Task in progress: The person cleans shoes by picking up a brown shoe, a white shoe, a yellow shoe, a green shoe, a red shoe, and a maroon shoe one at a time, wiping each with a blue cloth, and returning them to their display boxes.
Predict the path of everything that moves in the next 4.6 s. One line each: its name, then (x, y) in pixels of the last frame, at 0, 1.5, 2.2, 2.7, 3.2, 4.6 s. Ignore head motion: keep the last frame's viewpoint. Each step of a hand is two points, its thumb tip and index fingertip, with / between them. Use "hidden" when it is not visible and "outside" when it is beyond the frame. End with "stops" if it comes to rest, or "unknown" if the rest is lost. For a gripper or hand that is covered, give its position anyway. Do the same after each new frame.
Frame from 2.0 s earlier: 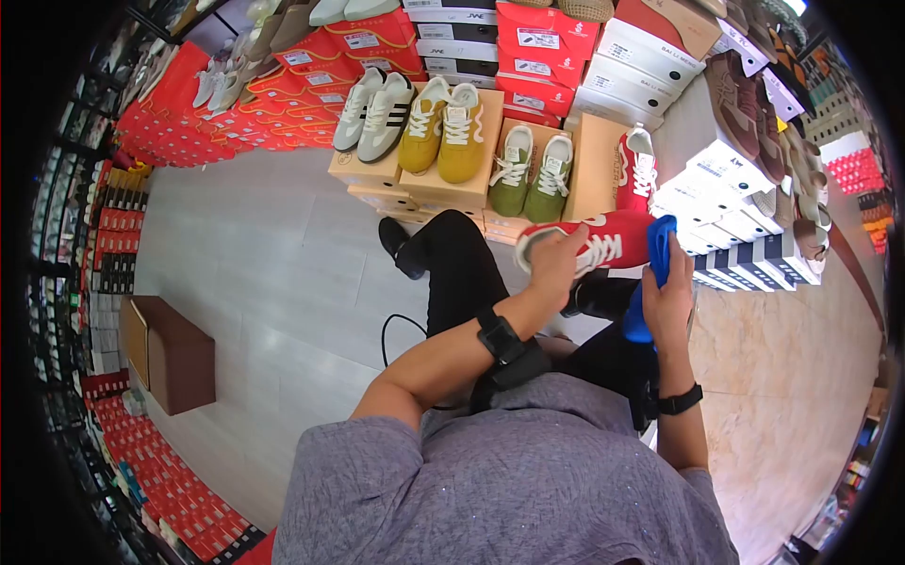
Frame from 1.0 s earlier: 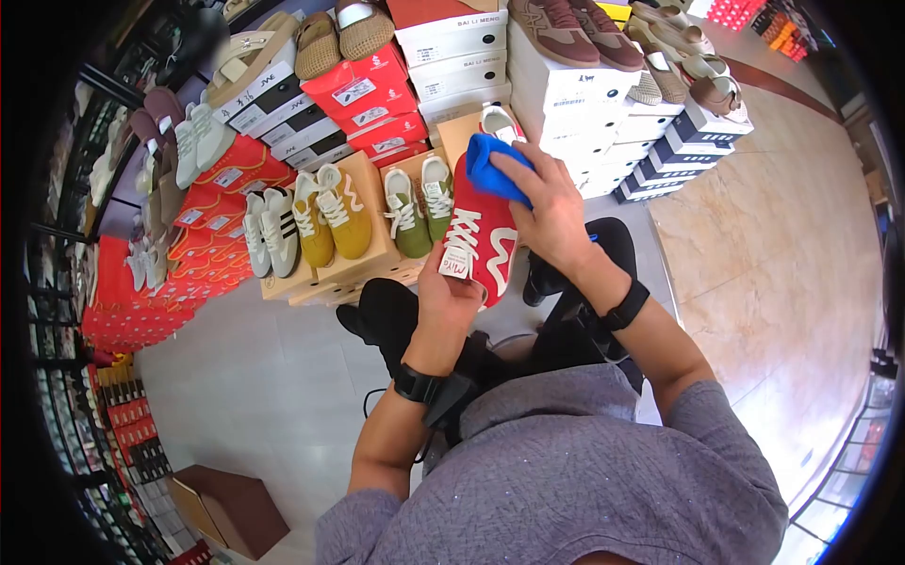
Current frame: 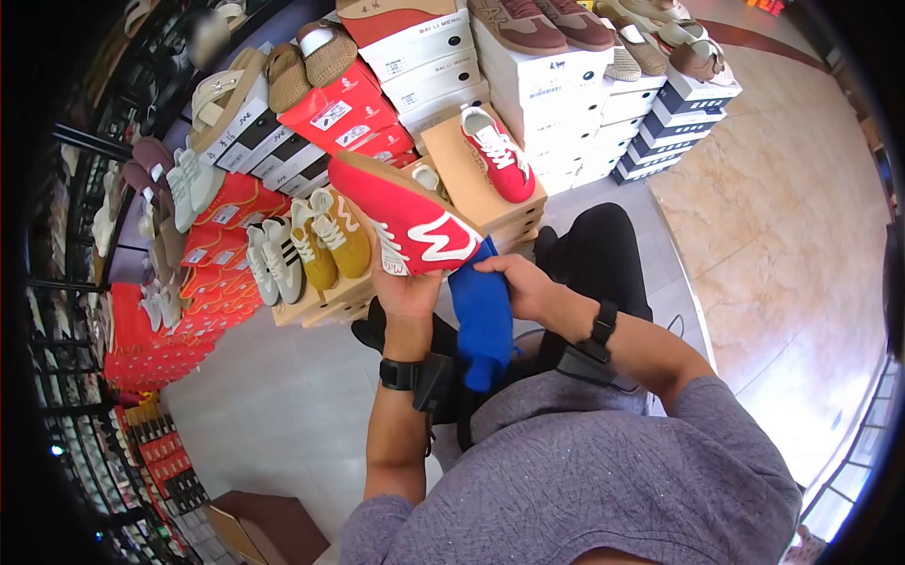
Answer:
red sneaker with white laces: (406, 219) (452, 279) (456, 167) (461, 159) stops
red sneaker with white laces: (498, 154) (498, 154) (498, 154) (498, 154) (507, 150) (529, 233)
blue cloth: (481, 314) (557, 311) (499, 251) (501, 244) (535, 225) (581, 212)
left hand: (378, 234)/(395, 207) (430, 257)/(435, 260) (459, 159)/(447, 168) (456, 148)/(445, 147) (501, 137)/(483, 130) (523, 228)/(517, 228)
right hand: (477, 267)/(464, 268) (550, 290)/(533, 275) (502, 221)/(497, 218) (499, 217)/(493, 214) (540, 201)/(535, 194) (576, 191)/(570, 175)

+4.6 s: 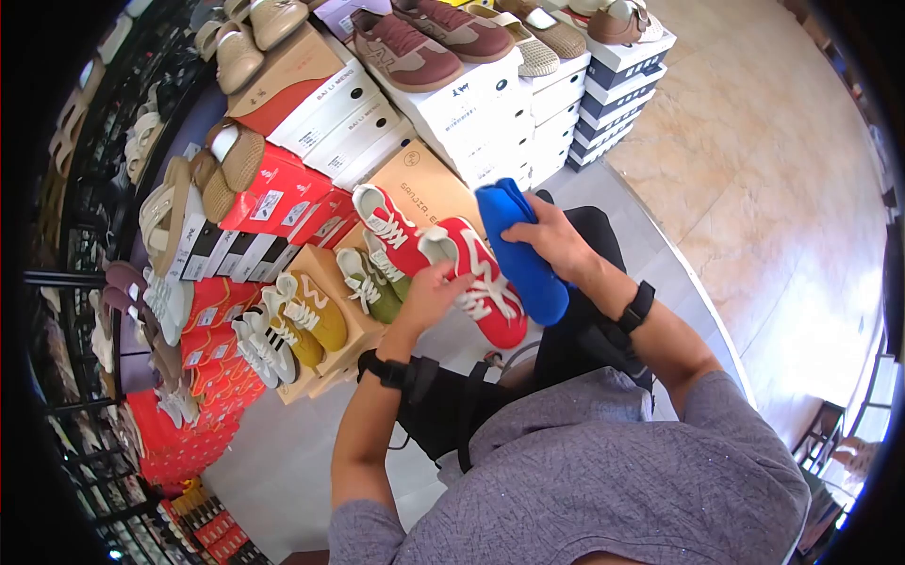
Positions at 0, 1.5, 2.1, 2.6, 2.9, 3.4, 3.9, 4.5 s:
red sneaker with white laces: (477, 281) (448, 256) (401, 243) (372, 274) (359, 289) (421, 316) (425, 299) (431, 227)
blue cloth: (519, 251) (436, 306) (432, 323) (465, 367) (480, 365) (490, 319) (548, 313) (508, 296)
left hand: (470, 278)/(465, 277) (399, 297)/(415, 277) (373, 299)/(385, 275) (347, 311)/(358, 278) (338, 319)/(351, 286) (371, 315)/(397, 289) (366, 291)/(385, 283) (425, 198)/(408, 206)
right hand: (506, 233)/(499, 213) (469, 317)/(434, 290) (460, 333)/(431, 314) (449, 305)/(435, 298) (460, 319)/(447, 321) (468, 296)/(455, 276) (544, 287)/(505, 271) (500, 254)/(482, 260)

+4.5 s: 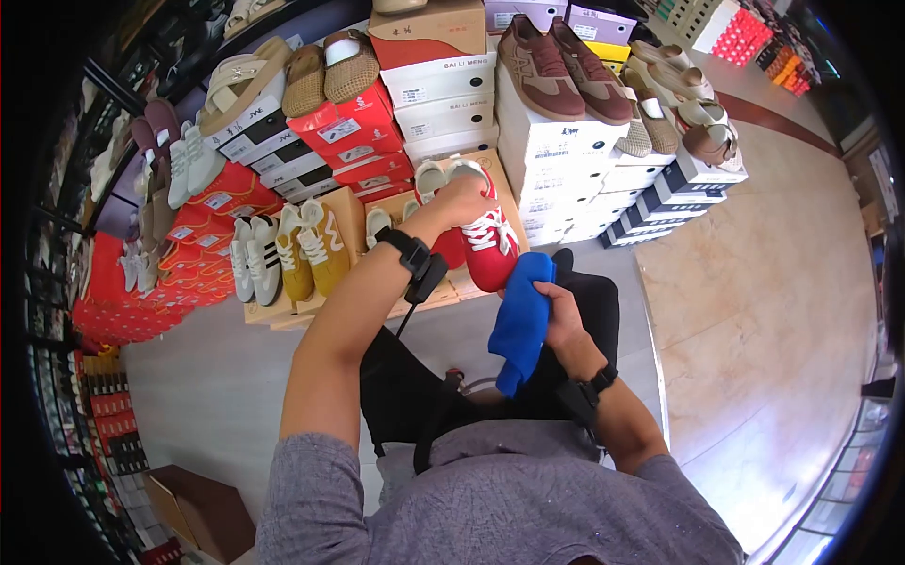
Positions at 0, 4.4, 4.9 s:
blue cloth: (522, 322) hidden (658, 236)

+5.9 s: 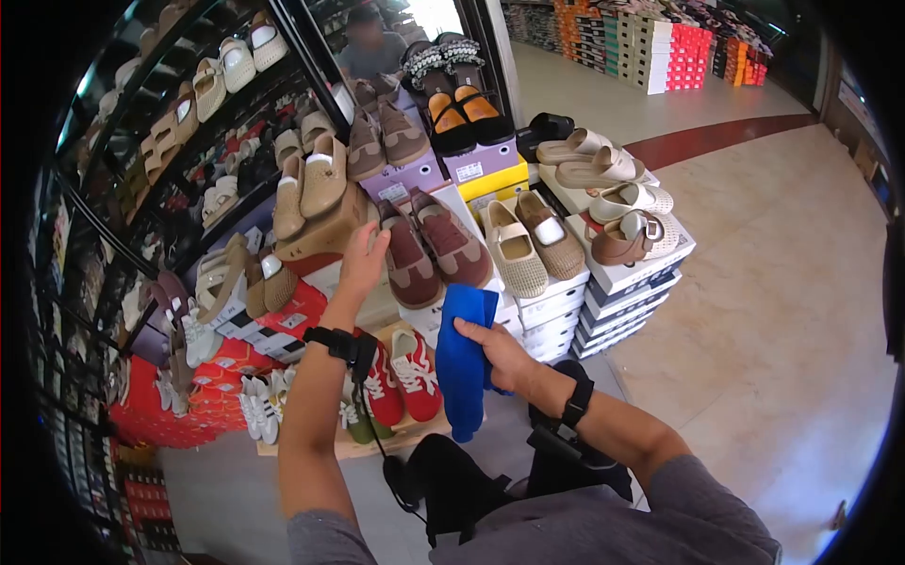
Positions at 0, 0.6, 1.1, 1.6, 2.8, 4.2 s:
blue cloth: (464, 357) (445, 348) (464, 427) (481, 451) (522, 423) (484, 434)
maroon suede sneaker: (406, 257) (399, 268) (399, 347) (415, 373) (455, 425) (476, 387)
left hand: (385, 232)/(375, 222) (408, 259)/(391, 254) (412, 354)/(395, 339) (427, 410)/(409, 393) (466, 459)/(446, 435) (411, 412)/(447, 401)
right hand: (459, 320)/(452, 325) (442, 312)/(434, 316) (456, 409)/(448, 400) (466, 442)/(464, 427) (505, 400)/(505, 387) (466, 449)/(438, 426)

